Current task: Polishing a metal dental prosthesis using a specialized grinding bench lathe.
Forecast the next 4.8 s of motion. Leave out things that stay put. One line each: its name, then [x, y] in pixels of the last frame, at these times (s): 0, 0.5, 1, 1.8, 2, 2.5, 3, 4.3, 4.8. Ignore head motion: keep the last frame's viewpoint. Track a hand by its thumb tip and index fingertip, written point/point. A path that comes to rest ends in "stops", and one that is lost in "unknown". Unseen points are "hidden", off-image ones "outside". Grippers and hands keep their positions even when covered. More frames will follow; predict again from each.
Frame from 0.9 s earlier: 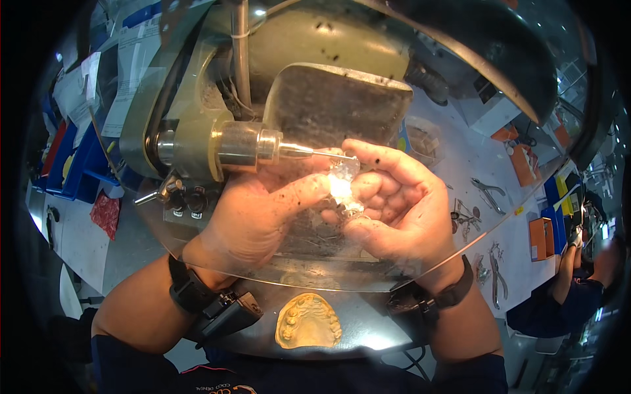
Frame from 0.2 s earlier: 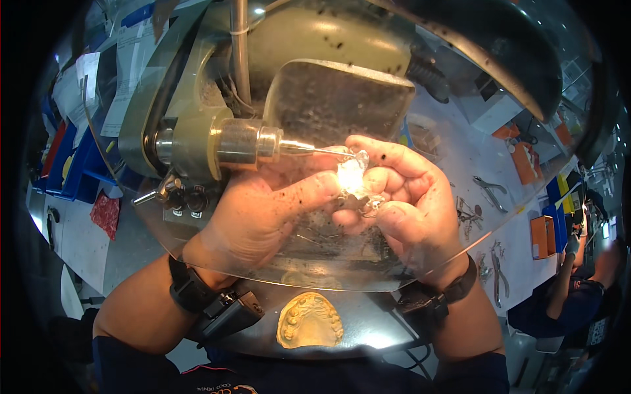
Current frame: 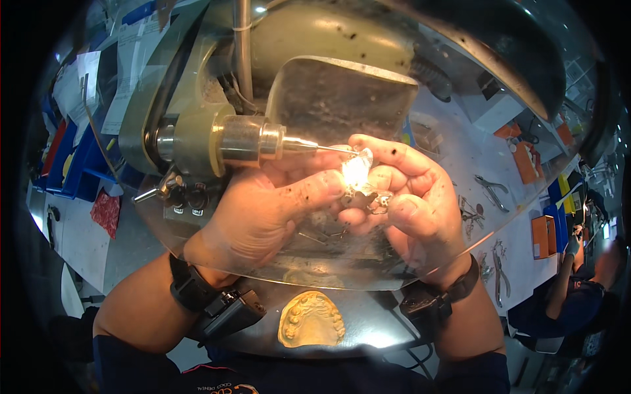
metal dental prosthesis framework: [361, 182] [363, 182] [355, 179] [345, 177] stops
left hand: [328, 186]/[345, 160] [329, 188]/[346, 162] [324, 181]/[343, 153] [315, 175]/[332, 144] [313, 176]/[328, 144] [312, 175]/[329, 147] [311, 176]/[326, 146] [315, 176]/[335, 145] [317, 175]/[337, 144]
right hand: [384, 200]/[358, 141] [387, 194]/[357, 142] [362, 217]/[357, 139] [349, 215]/[348, 133] [344, 216]/[347, 133] [344, 215]/[346, 135] [345, 217]/[346, 138] [349, 215]/[344, 138] [354, 213]/[348, 132]

